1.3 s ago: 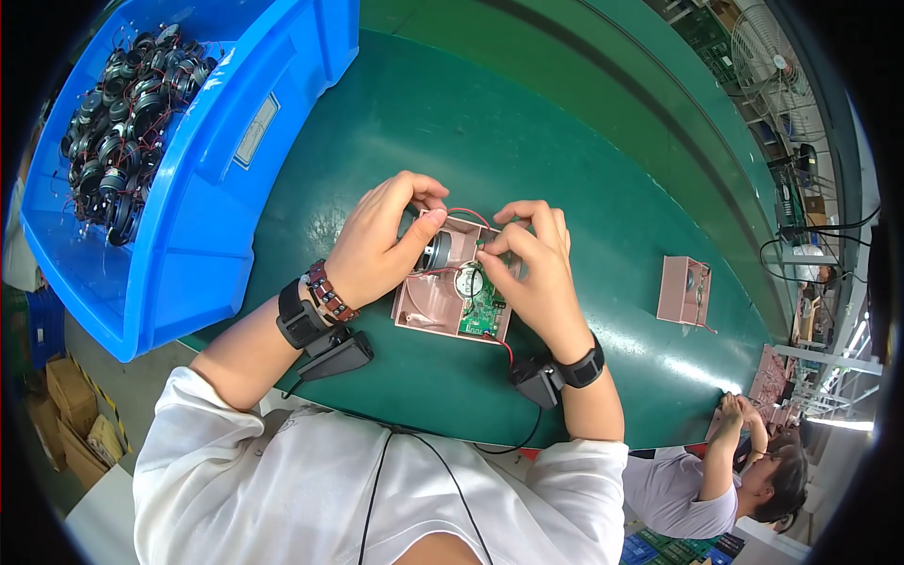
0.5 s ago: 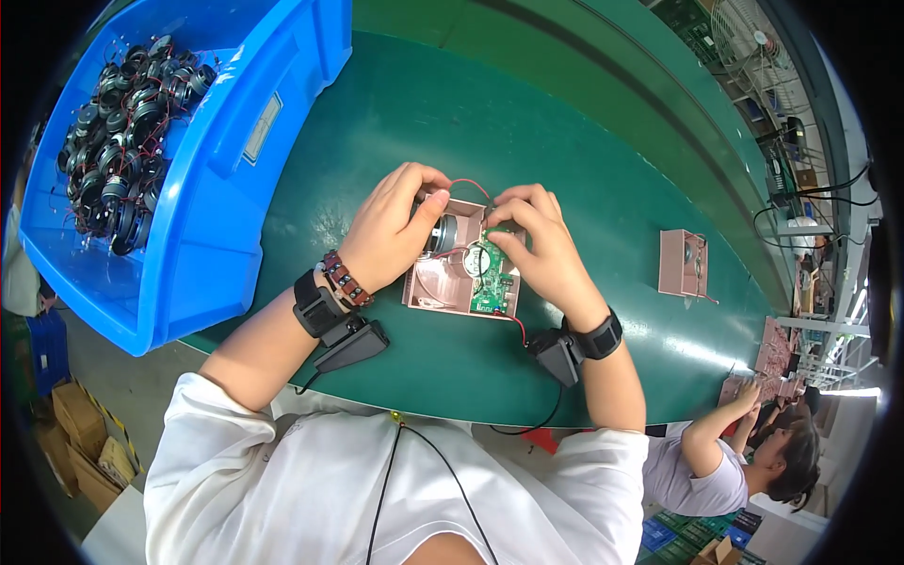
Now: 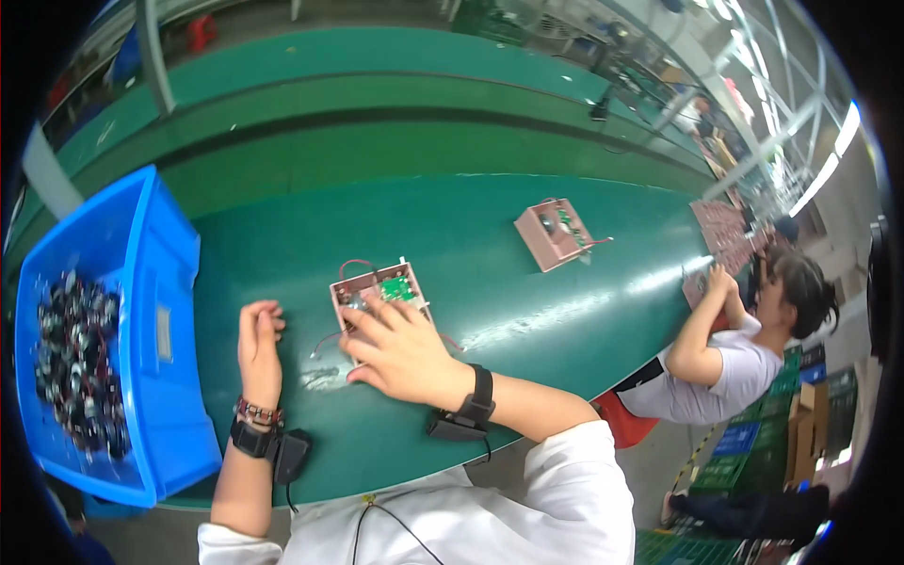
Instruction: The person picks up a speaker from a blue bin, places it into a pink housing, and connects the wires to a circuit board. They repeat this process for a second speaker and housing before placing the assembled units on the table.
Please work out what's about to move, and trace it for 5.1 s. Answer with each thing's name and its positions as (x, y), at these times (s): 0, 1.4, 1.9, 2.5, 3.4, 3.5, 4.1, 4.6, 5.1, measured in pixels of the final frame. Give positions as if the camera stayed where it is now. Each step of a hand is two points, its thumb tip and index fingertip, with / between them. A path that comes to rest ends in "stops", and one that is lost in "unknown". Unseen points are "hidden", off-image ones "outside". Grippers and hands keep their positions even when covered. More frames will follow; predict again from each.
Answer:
pink housing with circuit board and speaker: (380, 301) (578, 220) stops
round black speaker with red wire: hidden hidden hidden (88, 290) hidden hidden (299, 346) (310, 364) (318, 370)
left hand: (262, 312)/(276, 305) (378, 326)/(376, 323) (365, 325)/(362, 318) (363, 331)/(361, 323) (347, 394)/(345, 362) (345, 401)/(353, 375) (281, 345)/(282, 332) (292, 353)/(295, 349) (299, 368)/(300, 355)
right hand: (353, 378)/(343, 341) (93, 321)/(90, 303) (132, 315)/(134, 319) (88, 312)/(88, 312) (329, 396)/(321, 391) (325, 402)/(317, 391) (304, 351)/(300, 339) (310, 361)/(308, 350) (308, 358)/(315, 356)

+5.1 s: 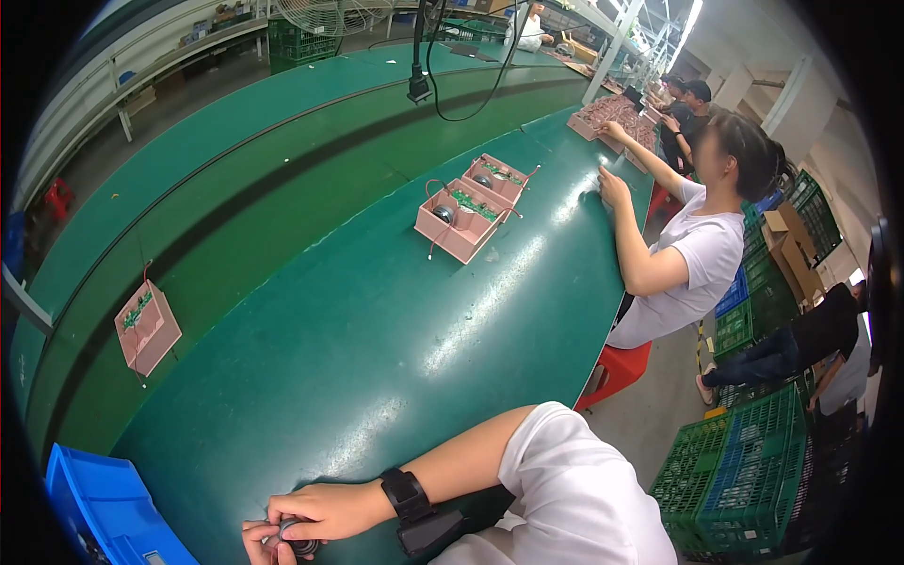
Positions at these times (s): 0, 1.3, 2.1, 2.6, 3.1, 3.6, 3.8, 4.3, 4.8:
pink housing with circuit board: (147, 328) (197, 275) (315, 543) outside (332, 548) (341, 538) stops
round black speaker with red wire: (298, 535) (298, 503) (252, 522) outside (279, 501) (299, 517) (300, 516) (313, 535) (314, 539)
left hand: (282, 541)/(275, 530) (292, 501)/(280, 490) (253, 523)/(227, 513) outside/(272, 564) (307, 548)/(285, 545) (317, 564)/outside outside outside outside
right hand: (281, 535)/(286, 526) (236, 277)/(230, 254) outside outside/(266, 546) (303, 528)/(259, 471) (323, 528)/(284, 507) (325, 524)/(285, 509) (337, 552)/(304, 519) (336, 552)/(302, 524)

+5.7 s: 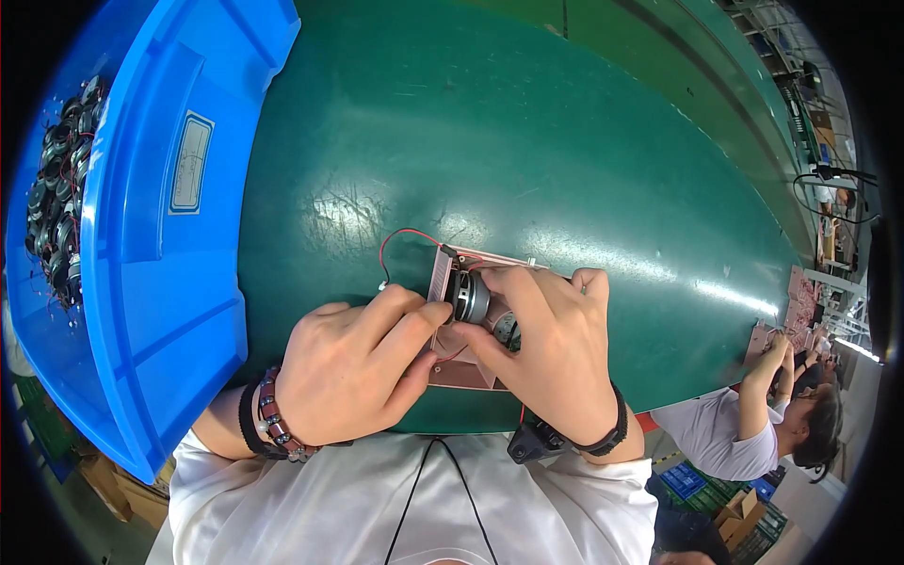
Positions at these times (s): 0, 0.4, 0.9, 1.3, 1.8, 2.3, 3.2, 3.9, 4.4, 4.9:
pink housing with circuit board: (475, 320) (475, 320) (469, 326) (468, 331) (472, 320) (471, 321) (473, 322) (495, 312) stops
right hand: (470, 327)/(496, 283) (473, 330)/(493, 281) (469, 329)/(489, 286) (469, 326)/(493, 285) (472, 329)/(497, 288) (473, 330)/(492, 291) (478, 326)/(493, 289) (527, 179)/(506, 171) (560, 267)/(557, 257) (542, 306)/(538, 297)

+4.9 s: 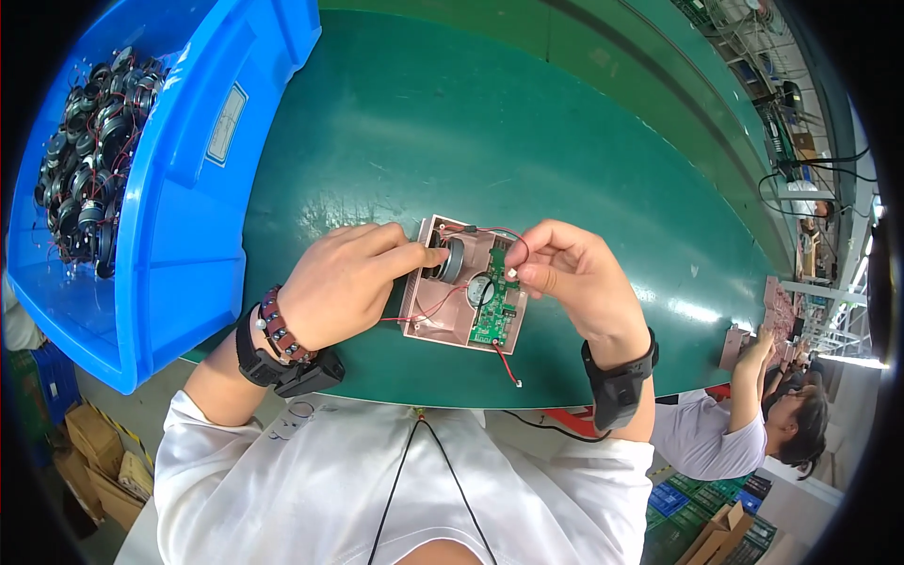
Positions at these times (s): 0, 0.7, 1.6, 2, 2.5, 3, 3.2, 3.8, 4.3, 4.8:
pink housing with circuit board: (465, 287) (477, 291) (464, 282) (464, 287) (463, 284) (467, 287) (467, 287) (466, 283) (462, 282) (463, 268)
round black speaker with red wire: (445, 260) hidden (447, 233) (446, 247) (445, 256) (446, 257) (446, 256) (446, 255) (445, 258) (440, 248)
left hand: (376, 267)/(425, 258) (478, 255)/(492, 209) (480, 221)/(471, 219) (481, 232)/(468, 231) (439, 256)/(443, 222) (435, 265)/(437, 228) (435, 264)/(437, 227) (432, 265)/(439, 229) (433, 267)/(443, 227) (416, 230)/(414, 182)
right hand: (509, 268)/(506, 261) (536, 208)/(532, 204) (504, 225)/(510, 215) (497, 238)/(502, 228) (495, 259)/(503, 253) (493, 264)/(500, 261) (499, 263)/(505, 260) (501, 261)/(515, 258) (489, 263)/(494, 215) (448, 345)/(454, 331)

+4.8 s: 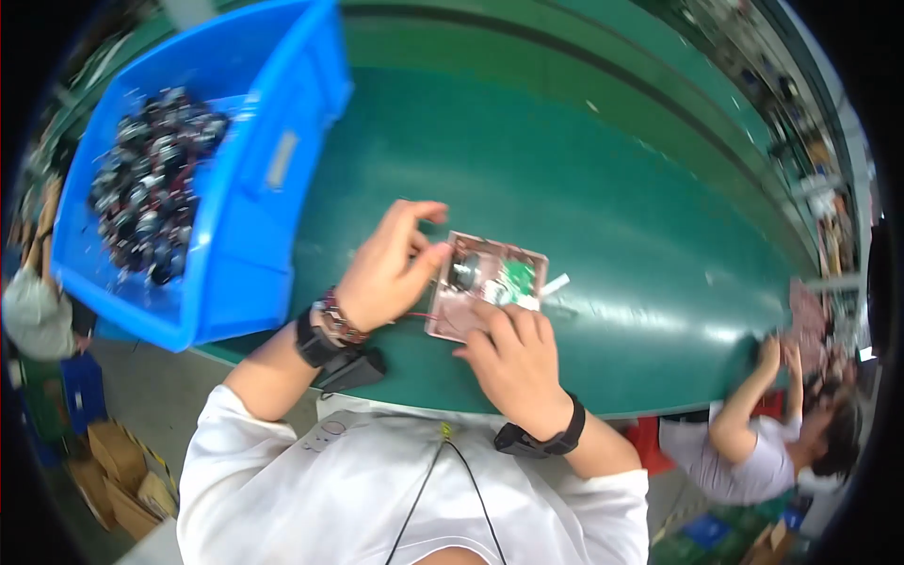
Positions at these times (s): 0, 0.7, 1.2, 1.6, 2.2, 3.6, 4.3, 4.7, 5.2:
pink housing with circuit board: (486, 291) (681, 223) stops
round black speaker with red wire: hidden (216, 196) (215, 160) (215, 135) (363, 372) (477, 264) hidden hidden hidden
left hand: (442, 252)/(439, 213) (225, 46)/(224, 33) (257, 214)/(261, 178) (222, 157)/(236, 141) (444, 329)/(441, 329) (513, 272)/(503, 267) (514, 269)/(497, 247) (508, 266)/(497, 246) (516, 274)/(506, 242)
right hand: (472, 357)/(477, 340) (681, 235)/(688, 228) (485, 268)/(478, 260) (496, 257)/(488, 242) (484, 265)/(485, 240) (493, 296)/(495, 234) (489, 300)/(487, 252) (485, 296)/(485, 248) (488, 288)/(494, 243)

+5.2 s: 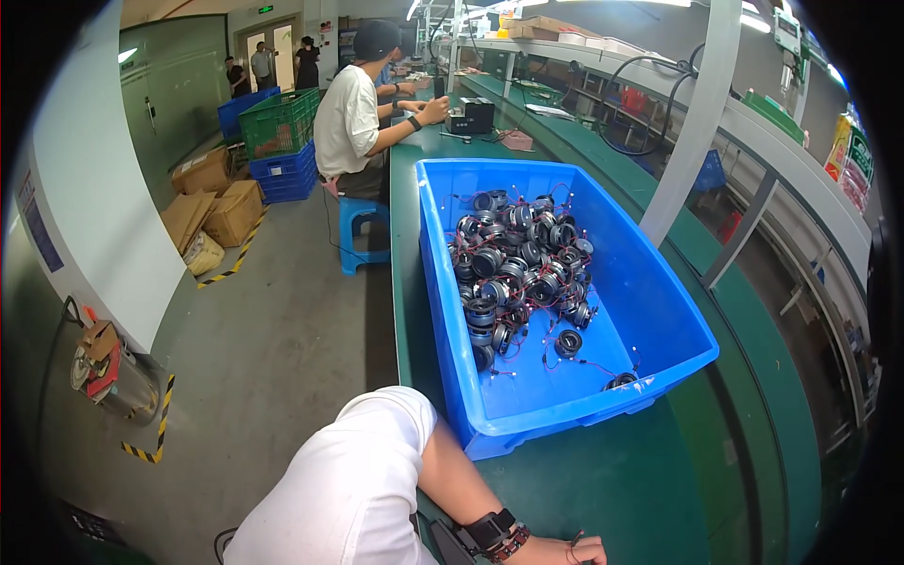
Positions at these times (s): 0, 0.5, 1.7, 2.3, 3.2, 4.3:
round black speaker with red wire: hidden hidden (555, 560) (552, 546) outside outside
left hand: outside outside (540, 553)/(574, 532) (557, 551)/(574, 540) outside outside
right hand: outside outside outside/(580, 557) outside unknown

